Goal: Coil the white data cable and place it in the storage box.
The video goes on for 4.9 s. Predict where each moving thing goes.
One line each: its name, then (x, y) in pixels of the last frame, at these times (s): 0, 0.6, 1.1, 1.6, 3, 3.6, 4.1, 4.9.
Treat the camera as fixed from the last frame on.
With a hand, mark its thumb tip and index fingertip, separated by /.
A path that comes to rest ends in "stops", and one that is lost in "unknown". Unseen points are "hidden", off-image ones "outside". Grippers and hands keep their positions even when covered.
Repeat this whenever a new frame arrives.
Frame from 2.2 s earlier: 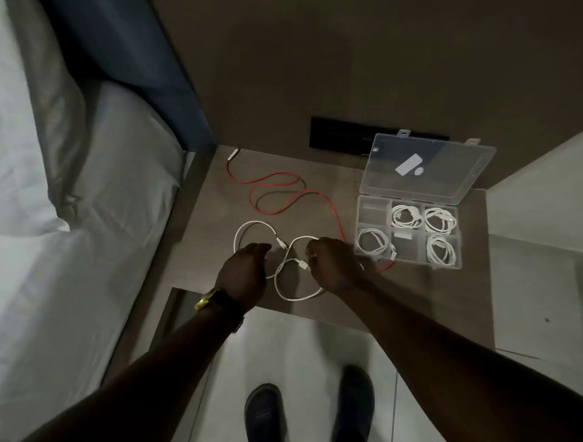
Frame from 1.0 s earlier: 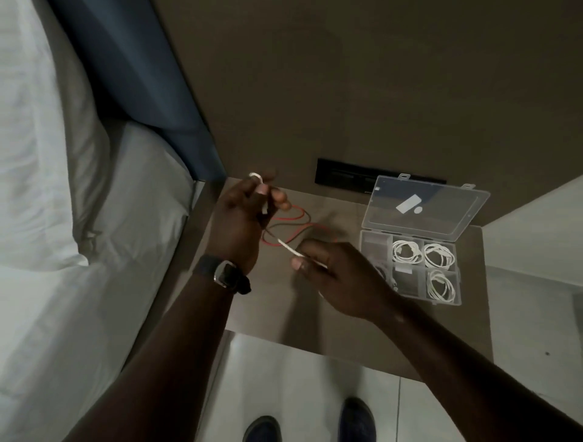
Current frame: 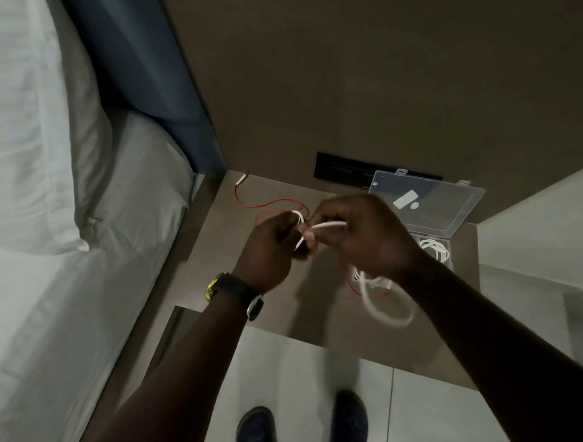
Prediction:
white data cable: (310, 230) (285, 218) (333, 251) (319, 248) (379, 281) (387, 272) (417, 300) (411, 278)
left hand: (300, 221)/(306, 235) (265, 182)/(275, 167) (319, 216)/(345, 242) (312, 215)/(327, 226) (366, 255)/(368, 273) (374, 256)/(393, 289) (404, 283)/(408, 288) (392, 270)/(399, 264)
right hand: (307, 232)/(313, 234) (304, 273)/(302, 289) (333, 209)/(337, 217) (339, 246)/(343, 254) (369, 239)/(370, 237) (381, 269)/(368, 275) (414, 288)/(412, 277) (407, 271)/(404, 265)

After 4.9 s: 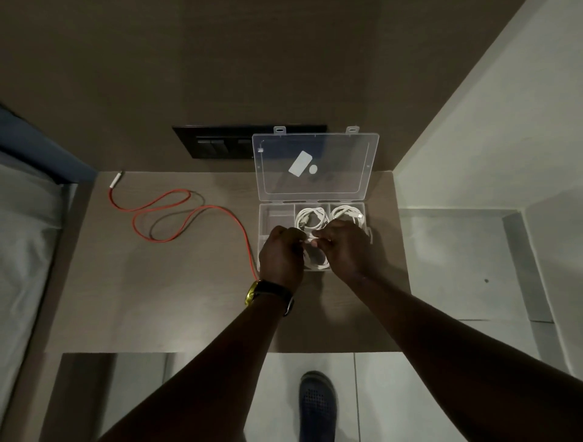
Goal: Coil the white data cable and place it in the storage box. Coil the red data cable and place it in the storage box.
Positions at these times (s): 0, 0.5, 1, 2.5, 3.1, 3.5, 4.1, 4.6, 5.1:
white data cable: (314, 252) (313, 256) (313, 257) (265, 272) stops
red data cable: (179, 214) (179, 214) (179, 214) (190, 214) (190, 221) (197, 268) (246, 264) (237, 192) (190, 207)
left hand: (296, 246)/(304, 237) (302, 272)/(304, 238) (295, 268)/(304, 237) (142, 278)/(163, 268) outside/(35, 310) (1, 222)/(54, 208) outside (79, 233)/(99, 257) (7, 157)/(21, 161)
right hand: (315, 243)/(312, 237) (326, 258)/(315, 241) (324, 264)/(320, 252) (120, 244)/(120, 218) (42, 227)/(57, 228) (83, 341)/(131, 347) (127, 229)/(79, 241) (84, 200)/(97, 196) (91, 296)/(105, 292)

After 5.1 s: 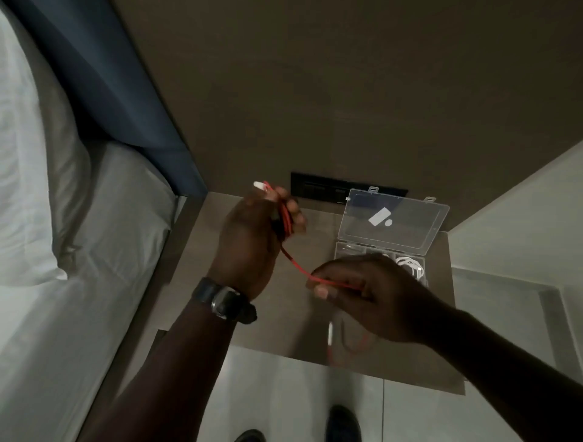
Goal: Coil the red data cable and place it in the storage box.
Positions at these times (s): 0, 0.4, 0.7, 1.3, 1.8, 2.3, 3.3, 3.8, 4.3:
red data cable: (286, 232) (314, 218) (284, 219) (350, 247) (332, 248) (337, 247) (355, 279) (363, 278) (354, 250)
left hand: (275, 195)/(291, 200) (311, 214)/(323, 231) (264, 182)/(280, 182) (328, 213)/(325, 255) (312, 223)/(334, 238) (322, 231)/(341, 245) (350, 285)/(366, 281) (368, 295)/(375, 284) (342, 250)/(339, 236)
right hand: (314, 282)/(306, 282) (339, 199)/(326, 195) (321, 283)/(310, 282) (346, 230)/(329, 234) (350, 267)/(350, 261) (351, 266)/(362, 250) (358, 282)/(351, 279) (376, 292)/(368, 285) (364, 251)/(358, 242)

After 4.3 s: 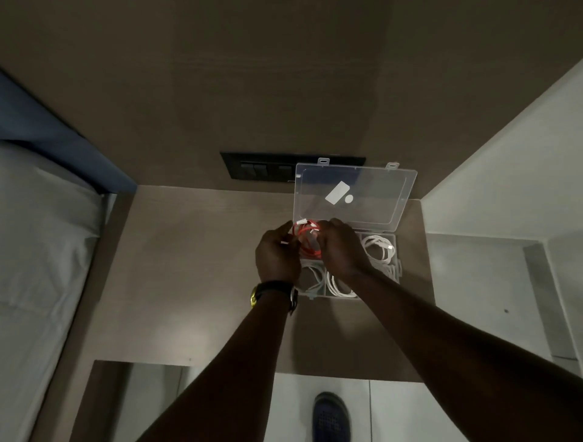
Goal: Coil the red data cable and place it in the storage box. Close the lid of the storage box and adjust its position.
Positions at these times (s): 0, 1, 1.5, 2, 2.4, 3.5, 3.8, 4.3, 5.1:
red data cable: (309, 238) (311, 251) (315, 251) (314, 250) (316, 254) stops
clear plastic storage box with hinged lid: (347, 260) (347, 260) (347, 260) (347, 260) (347, 260) (357, 275) (357, 275) (353, 276) (352, 275)
left hand: (295, 239)/(291, 222) (297, 248)/(303, 246) (304, 247)/(309, 245) (294, 243)/(300, 243) (295, 246)/(299, 238) (314, 305)/(310, 280) (327, 312)/(314, 288) (320, 310)/(313, 292) (319, 304)/(323, 277)
right hand: (321, 237)/(316, 227) (321, 247)/(317, 251) (331, 257)/(321, 251) (325, 258)/(317, 256) (348, 251)/(341, 251) (399, 308)/(401, 292) (390, 317)/(395, 294) (384, 312)/(390, 299) (383, 313)/(382, 289)

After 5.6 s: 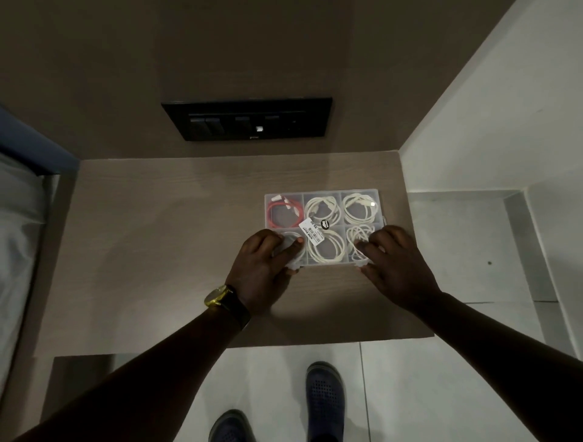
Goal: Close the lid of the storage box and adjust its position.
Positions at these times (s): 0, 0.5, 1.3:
clear plastic storage box with hinged lid: (325, 228) (326, 221) (324, 181)
left hand: (292, 266)/(298, 238) (280, 250)/(284, 233) (270, 199)/(272, 186)
right hand: (365, 263)/(362, 243) (375, 246)/(365, 233) (381, 202)/(379, 189)

